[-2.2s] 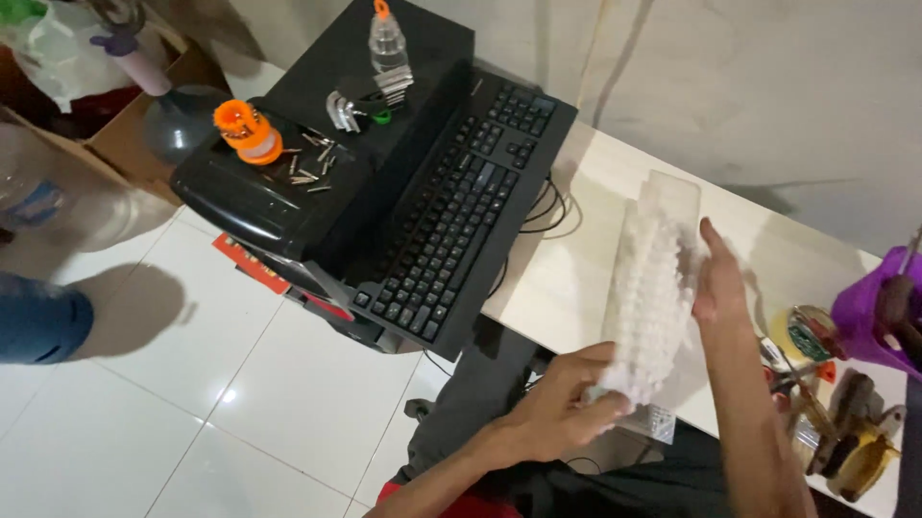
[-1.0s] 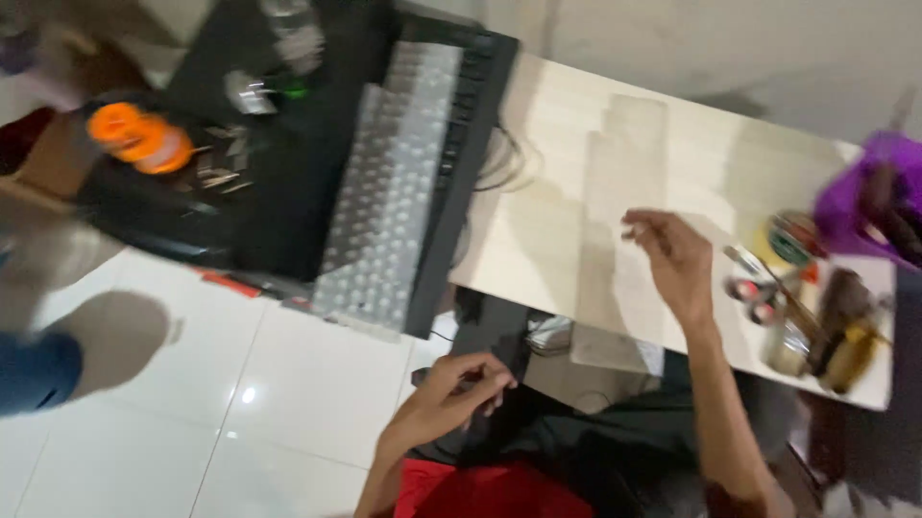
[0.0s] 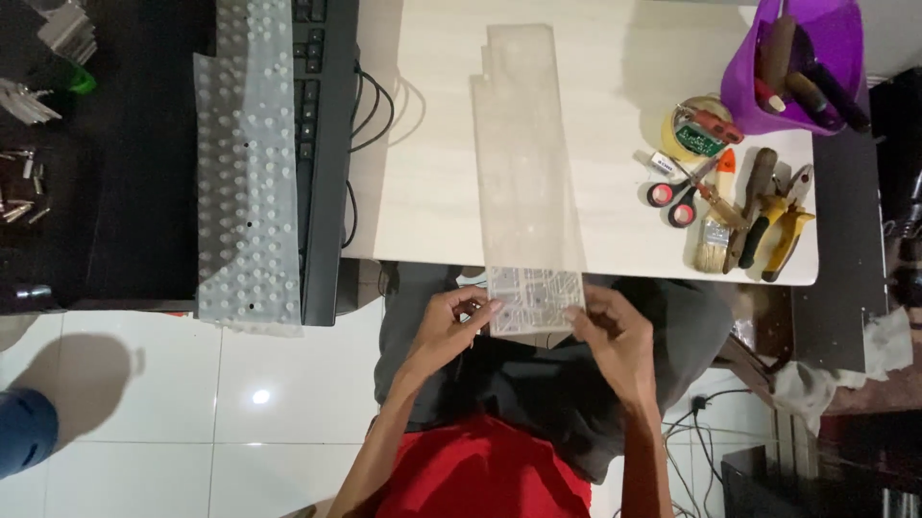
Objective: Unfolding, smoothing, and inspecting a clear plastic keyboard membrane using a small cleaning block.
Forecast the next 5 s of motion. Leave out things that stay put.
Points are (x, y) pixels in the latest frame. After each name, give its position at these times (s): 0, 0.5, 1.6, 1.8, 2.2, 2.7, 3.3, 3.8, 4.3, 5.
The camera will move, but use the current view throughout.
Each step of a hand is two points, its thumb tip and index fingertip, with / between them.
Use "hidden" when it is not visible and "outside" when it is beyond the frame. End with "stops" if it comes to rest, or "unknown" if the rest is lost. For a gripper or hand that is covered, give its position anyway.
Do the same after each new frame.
clear plastic keyboard circuit membrane: (526, 180) (514, 234) (517, 277) (512, 259) (519, 229) (512, 199) (547, 142) (540, 125) (543, 111) (538, 128)
small white eraser block: (663, 163) (663, 163) (663, 163) (663, 163) (663, 163) (663, 163) (663, 163) (663, 161) (639, 194) (599, 249)
left hand: (493, 306)/(495, 309) (488, 303)/(492, 295) (497, 305)/(498, 277) (496, 292)/(487, 258) (510, 233)/(486, 189) (485, 248)/(452, 191) (552, 295)/(550, 245) (561, 274)/(551, 225) (562, 259)/(556, 227) (539, 235)/(535, 221)
right hand: (565, 311)/(577, 293) (542, 338)/(544, 324) (551, 299)/(556, 289) (543, 323)/(560, 294) (581, 313)/(586, 286) (566, 282)/(573, 261) (617, 243)/(614, 224) (658, 172)/(663, 154) (640, 200)/(657, 170) (597, 256)/(598, 235)

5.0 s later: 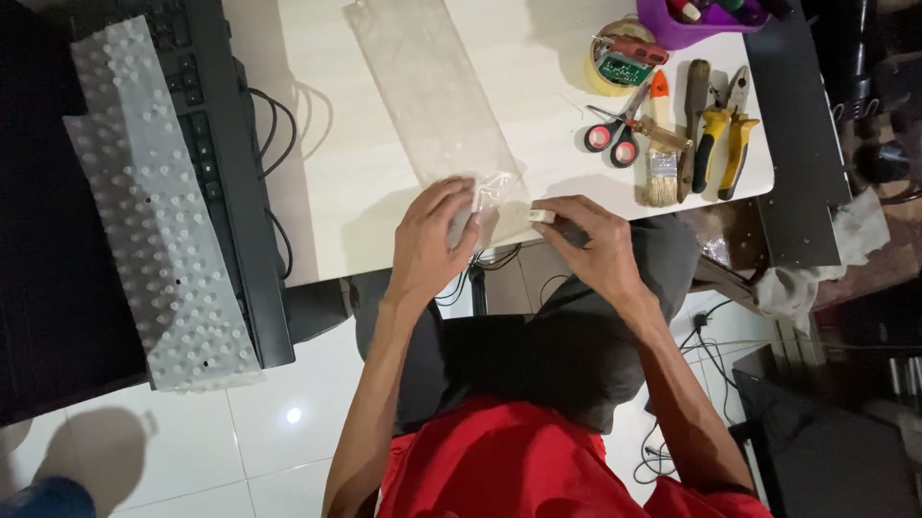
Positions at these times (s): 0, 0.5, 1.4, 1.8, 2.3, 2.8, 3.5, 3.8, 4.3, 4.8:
clear plastic keyboard circuit membrane: (439, 108) (433, 105) (441, 114) (447, 117) (447, 116) (446, 108) (459, 111) (451, 110) (458, 110) (457, 94)
small white eraser block: (542, 216) (536, 214) (489, 298) (487, 304) (485, 312) (518, 308) (551, 296) (567, 290) (594, 280) hidden
left hand: (479, 216)/(472, 202) (487, 222)/(482, 207) (459, 201)/(466, 202) (458, 202)/(467, 204) (459, 203)/(465, 210) (462, 202)/(469, 201) (468, 181)/(472, 182) (468, 181)/(473, 183) (474, 176)/(481, 174) (480, 180)/(485, 170)
right hand: (541, 224)/(536, 202) (530, 225)/(530, 206) (474, 293)/(465, 243) (462, 304)/(442, 277) (463, 303)/(449, 273) (473, 294)/(480, 308) (597, 331)/(582, 325) (624, 410)/(606, 398) (587, 284)/(559, 244) (522, 203)/(522, 172)

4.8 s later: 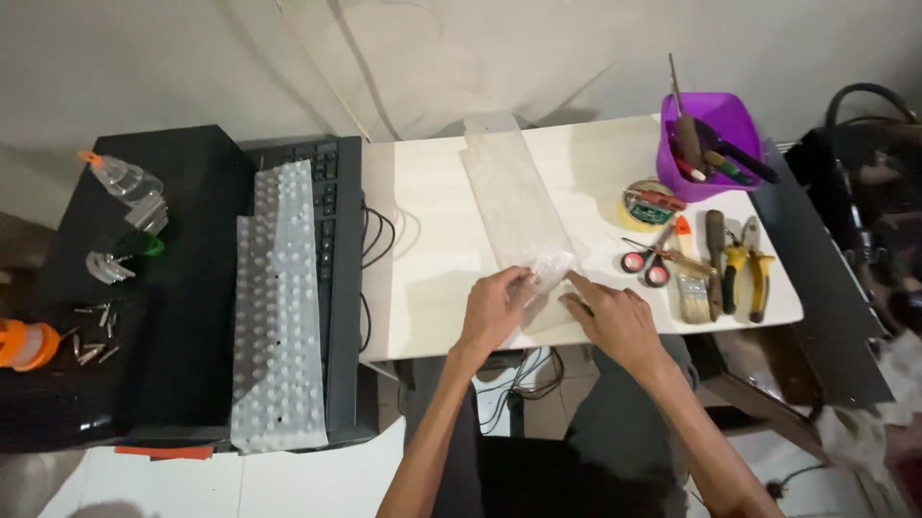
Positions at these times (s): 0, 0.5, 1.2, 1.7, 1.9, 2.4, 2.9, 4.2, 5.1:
left hand: (533, 280)/(537, 275) (528, 257)/(529, 262) (538, 254)/(538, 253) (539, 249)/(542, 259) (538, 253)/(541, 259) (534, 252)/(536, 263) (533, 247)/(538, 261) (523, 276)/(524, 291) (522, 278)/(523, 293)
right hand: (568, 304)/(568, 280) (565, 279)/(562, 261) (594, 277)/(591, 253) (565, 297)/(565, 278) (558, 307)/(554, 292) (559, 299)/(557, 283) (568, 291)/(564, 275) (572, 322)/(605, 296) (582, 347)/(591, 311)

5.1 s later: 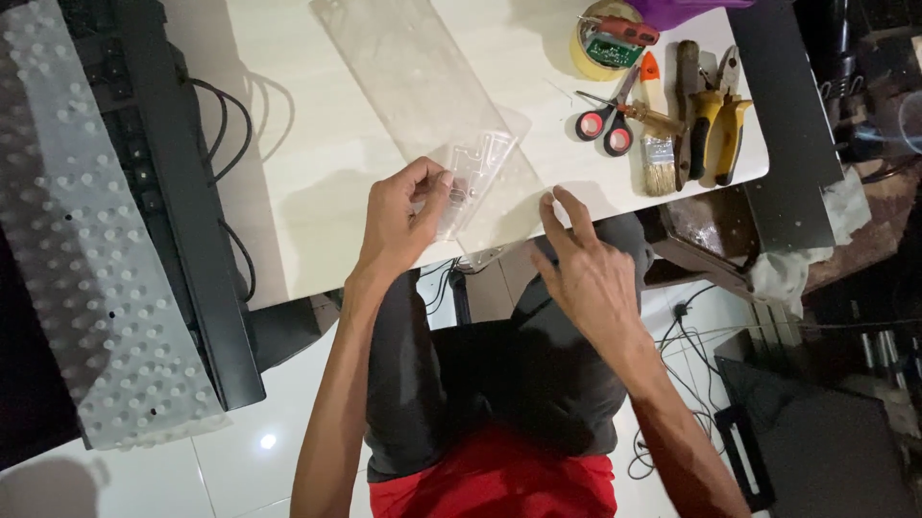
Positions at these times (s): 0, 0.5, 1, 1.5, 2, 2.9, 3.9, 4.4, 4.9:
left hand: (453, 175)/(455, 194) (449, 178)/(453, 198) (451, 176)/(457, 192) (439, 176)/(438, 121) (497, 244)/(484, 188) (499, 268)/(488, 175) (490, 252)/(485, 176) (498, 267)/(489, 176) (478, 248)/(486, 178)
right hand: (534, 251)/(543, 205) (543, 243)/(535, 226) (559, 221)/(547, 227) (544, 207)/(545, 213) (543, 216)/(549, 208) (546, 213)/(539, 218) (506, 248)/(496, 223) (506, 222)/(512, 226) (517, 243)/(525, 244)

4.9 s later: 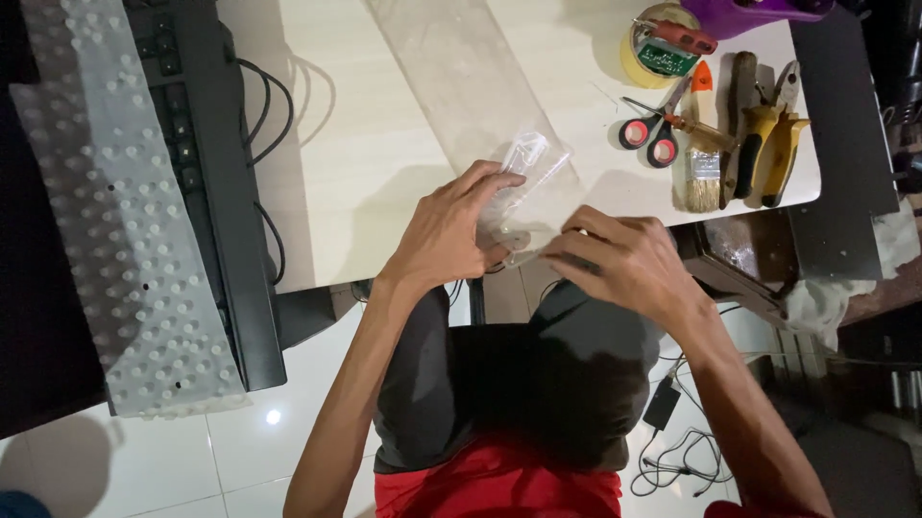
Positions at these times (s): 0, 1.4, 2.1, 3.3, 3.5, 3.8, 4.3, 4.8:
clear plastic keyboard circuit membrane: (475, 95) (477, 75) stops
small white eraser block: hidden (562, 197) (553, 212) (553, 224) (552, 229) (551, 222) (563, 214) (554, 216)
left hand: (508, 253)/(524, 183) (526, 168)/(502, 84) (499, 167)/(543, 132) (520, 209)/(533, 195) (521, 210)/(532, 195) (522, 208)/(534, 198) (526, 207)/(537, 193) (526, 209)/(540, 190)
right hand: (551, 253)/(558, 254) (552, 210)/(549, 187) (550, 224)/(545, 204) (551, 240)/(542, 220) (549, 241)/(541, 223) (552, 237)/(543, 219) (558, 227)/(549, 204) (555, 228)/(546, 198)

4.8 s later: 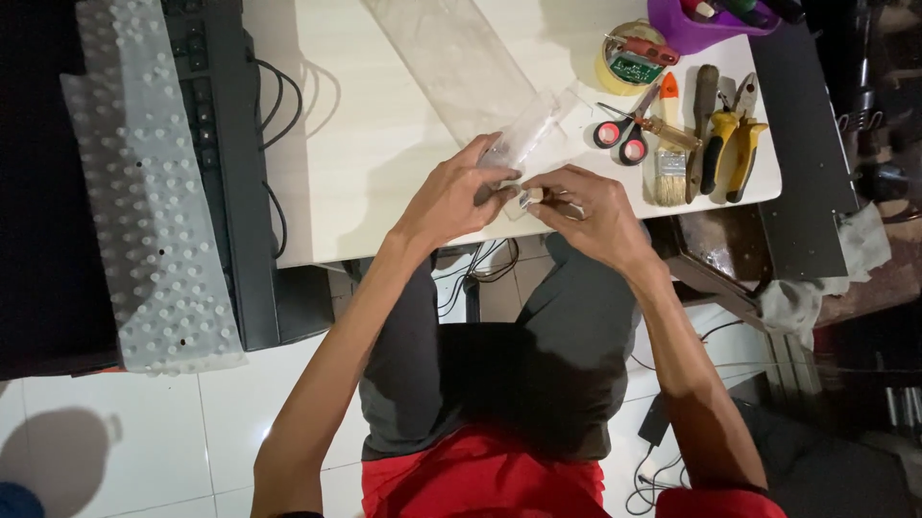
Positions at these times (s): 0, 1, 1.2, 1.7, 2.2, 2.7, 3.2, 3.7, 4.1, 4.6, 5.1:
small white eraser block: (530, 197) (527, 189) (525, 195) (551, 172) (536, 197) (523, 210) (522, 210) (525, 204) (528, 202) (531, 203) (537, 177)
right hand: (531, 208)/(523, 181) (524, 204)/(529, 184) (522, 207)/(526, 190) (536, 185)/(540, 154) (535, 206)/(536, 190) (523, 217)/(521, 201) (519, 217)/(516, 203) (524, 213)/(519, 196) (525, 210)/(520, 195) (526, 211)/(522, 197) (538, 189)/(532, 173)

